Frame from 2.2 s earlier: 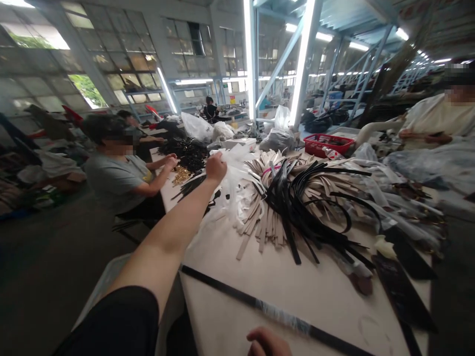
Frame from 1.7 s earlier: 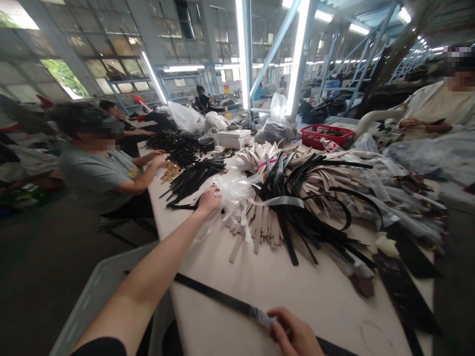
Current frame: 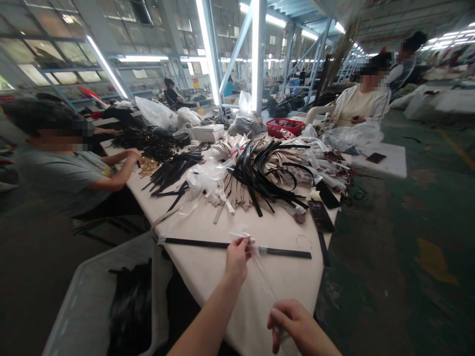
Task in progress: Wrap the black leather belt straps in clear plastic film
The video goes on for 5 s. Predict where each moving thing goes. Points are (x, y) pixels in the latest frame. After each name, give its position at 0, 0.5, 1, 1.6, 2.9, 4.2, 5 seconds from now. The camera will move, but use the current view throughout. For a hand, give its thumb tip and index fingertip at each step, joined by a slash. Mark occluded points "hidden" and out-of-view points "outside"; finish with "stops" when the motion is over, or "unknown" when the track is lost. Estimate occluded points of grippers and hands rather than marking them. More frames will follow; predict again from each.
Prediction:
clear plastic sleeve: (260, 272) (243, 274) (215, 246) (242, 247) (213, 246) (205, 235) (219, 252)
black leather strap: hidden hidden hidden hidden (280, 249) (280, 275) (264, 271)
left hand: (250, 237)/(248, 238) (208, 228)/(207, 226) (165, 223)/(168, 227) (248, 249)/(254, 255) (245, 250)/(247, 254) (235, 255)/(241, 271) (248, 265)/(253, 288)
right hand: (271, 309)/(269, 330) (273, 322)/(273, 335) (271, 269)/(270, 276) (252, 245)/(251, 255) (258, 258)/(257, 266) (262, 267)/(263, 279) (259, 270)/(263, 284)

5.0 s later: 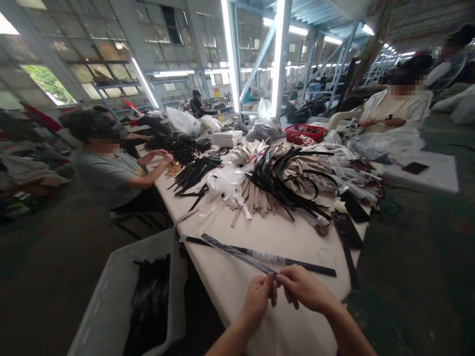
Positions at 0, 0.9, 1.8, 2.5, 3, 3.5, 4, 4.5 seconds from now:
clear plastic sleeve: (237, 254) (236, 256) (234, 252) (237, 256) (269, 257) (272, 252) (266, 255) (274, 247)
black leather strap: (286, 280) (281, 290) (288, 273) (284, 275) (269, 257) (269, 253) (240, 251) (264, 244)
left hand: (268, 271)/(273, 297) (271, 280)/(275, 305) (275, 268)/(279, 268) (282, 275)/(286, 268) (220, 252)/(225, 242) (200, 261)/(198, 257) (164, 253)/(162, 250) (219, 239)/(218, 228)
right hand: (281, 279)/(284, 294) (285, 298)/(289, 312) (303, 283)/(304, 293) (301, 283)/(302, 293) (320, 266)/(324, 273) (219, 268)/(215, 255) (242, 250)/(242, 251) (299, 255)/(299, 256)

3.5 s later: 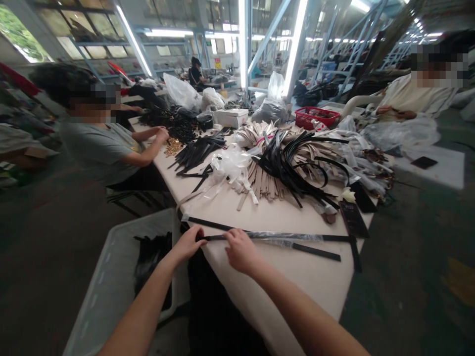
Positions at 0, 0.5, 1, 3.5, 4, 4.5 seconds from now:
black leather strap: (275, 236) (247, 234) (271, 228) (269, 235) stops
clear plastic sleeve: hidden hidden hidden (258, 152) (278, 245) (280, 264)
black leather strap: hidden hidden hidden hidden (293, 260) (301, 278)
left hand: (207, 242)/(205, 238) (171, 233)/(167, 230) (229, 222)/(227, 211) (254, 159)/(255, 160) (272, 255)/(280, 255) (263, 249)/(269, 247)
right hand: (228, 249)/(224, 237) (253, 234)/(251, 235) (310, 240)/(309, 242) unknown

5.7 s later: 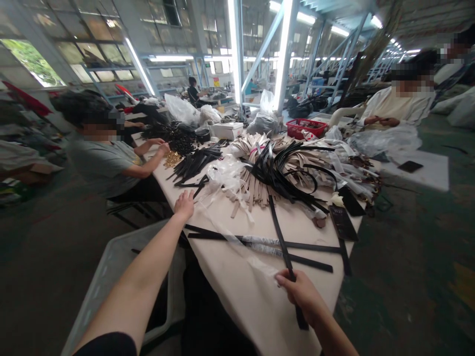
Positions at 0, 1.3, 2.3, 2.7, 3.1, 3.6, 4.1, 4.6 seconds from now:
clear plastic sleeve: (234, 242) (230, 230) (225, 226) (225, 234) (229, 237) (242, 239) (228, 250) (224, 246)
black leather strap: (292, 277) (291, 269) (291, 278) (285, 280) (285, 281) (296, 280) (280, 272) (272, 266)
left hand: (193, 200)/(195, 192) (256, 248)/(256, 250) (249, 253)/(250, 264) (252, 261)/(257, 274) (252, 259)/(256, 274) (269, 274)/(268, 284) (271, 262)/(266, 266) (276, 276)/(275, 270)
right hand: (276, 275)/(279, 282) (278, 263)/(268, 275) (267, 275)/(267, 291) (266, 271)/(268, 287) (273, 273)/(276, 288) (278, 270)/(282, 285) (290, 280)/(291, 290) (287, 279)/(290, 291)

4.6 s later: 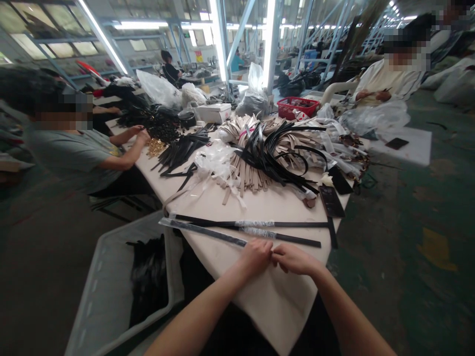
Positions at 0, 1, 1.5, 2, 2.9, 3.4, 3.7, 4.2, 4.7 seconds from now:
clear plastic sleeve: (215, 234) (238, 249) (234, 244) (255, 249) (261, 231) (263, 222) (257, 225) stops
black leather strap: (263, 249) (261, 253) (260, 245) (249, 248) (253, 229) stops
clear plastic sleeve: hidden hidden hidden hidden hidden (238, 194) (238, 194) (238, 193) (262, 224)
black leather strap: hidden hidden hidden hidden hidden hidden (282, 166) (300, 187) (294, 232)
left hand: (268, 258)/(266, 252) (265, 260)/(270, 250) (201, 243)/(205, 238) (173, 245)/(170, 247) (272, 237)/(271, 237) (260, 230)/(259, 213) (258, 231)/(255, 217) (240, 179)/(238, 175) (264, 222)/(266, 223)
right hand: (277, 260)/(281, 271) (281, 262)/(287, 271) (265, 246)/(262, 239) (228, 247)/(228, 249) (291, 239)/(294, 249) (298, 197)/(298, 198) (296, 173)/(295, 172) (307, 204)/(303, 201) (272, 214)/(265, 220)

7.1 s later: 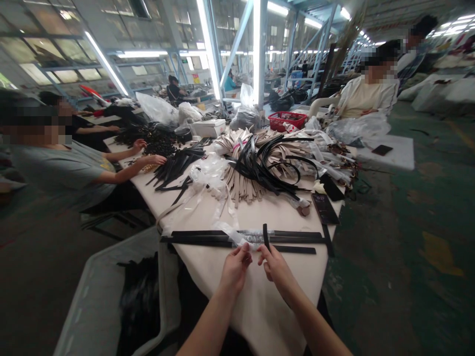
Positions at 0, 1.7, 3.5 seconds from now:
clear plastic sleeve: (236, 235) hidden (219, 242)
black leather strap: (273, 267) (264, 265) (270, 262)
right hand: (261, 248)/(257, 256) (263, 266)/(259, 274) (279, 266)/(283, 277)

